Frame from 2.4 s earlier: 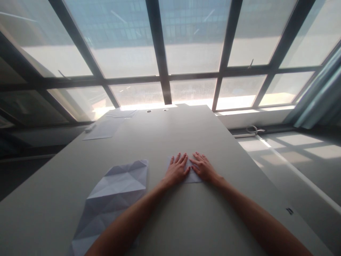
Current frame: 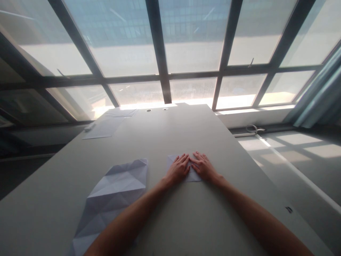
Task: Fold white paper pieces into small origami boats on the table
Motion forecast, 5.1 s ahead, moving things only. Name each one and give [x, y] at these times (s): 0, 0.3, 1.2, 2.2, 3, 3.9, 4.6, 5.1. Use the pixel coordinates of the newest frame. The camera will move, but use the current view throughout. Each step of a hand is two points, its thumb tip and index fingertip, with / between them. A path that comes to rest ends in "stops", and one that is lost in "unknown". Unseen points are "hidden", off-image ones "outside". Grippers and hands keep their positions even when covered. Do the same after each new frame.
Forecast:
right hand: [193, 165]/[189, 158] [193, 165]/[189, 159] [198, 160]/[198, 154] [193, 164]/[194, 154] [196, 161]/[195, 155] [194, 163]/[195, 155] [197, 161]/[195, 155] [193, 166]/[188, 159]

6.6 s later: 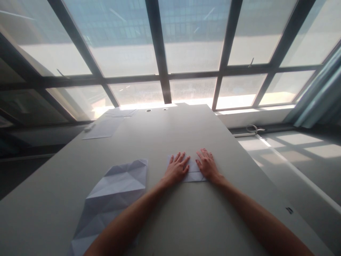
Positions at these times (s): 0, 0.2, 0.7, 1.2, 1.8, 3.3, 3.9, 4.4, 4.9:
right hand: [197, 160]/[197, 152] [192, 166]/[191, 155] unknown

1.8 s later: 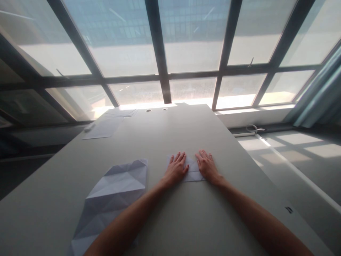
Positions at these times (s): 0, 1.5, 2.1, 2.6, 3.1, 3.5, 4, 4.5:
right hand: [198, 160]/[195, 154] [192, 167]/[187, 160] [199, 161]/[196, 154] [197, 162]/[194, 155] [194, 164]/[191, 157] [194, 164]/[191, 157] unknown

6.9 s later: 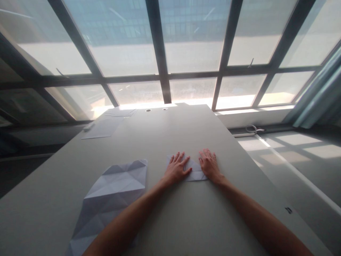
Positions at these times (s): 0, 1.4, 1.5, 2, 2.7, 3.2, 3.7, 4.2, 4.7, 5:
right hand: [200, 158]/[199, 152] [192, 166]/[190, 156] [193, 165]/[190, 156] [198, 161]/[196, 154] [191, 167]/[190, 156] [196, 162]/[194, 155] [195, 163]/[194, 155] unknown

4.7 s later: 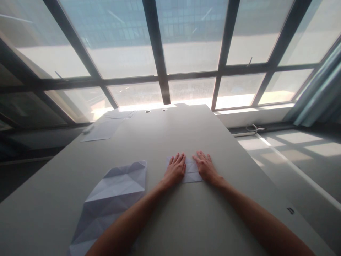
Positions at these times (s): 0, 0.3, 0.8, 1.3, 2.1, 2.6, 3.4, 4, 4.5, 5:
left hand: [185, 165]/[186, 156] [186, 167]/[186, 156] [187, 171]/[185, 156] [186, 164]/[186, 157] [188, 166]/[188, 156] [188, 167]/[189, 157] [187, 165]/[186, 156] [186, 167]/[186, 156] [191, 171]/[193, 159] [182, 161]/[181, 154]
right hand: [199, 163]/[193, 157] [200, 163]/[193, 156] [193, 165]/[192, 156] [197, 162]/[195, 155] [190, 168]/[186, 159] [203, 157]/[201, 151] [202, 163]/[203, 154] [200, 163]/[199, 154] [199, 162]/[194, 154] [196, 166]/[190, 158]

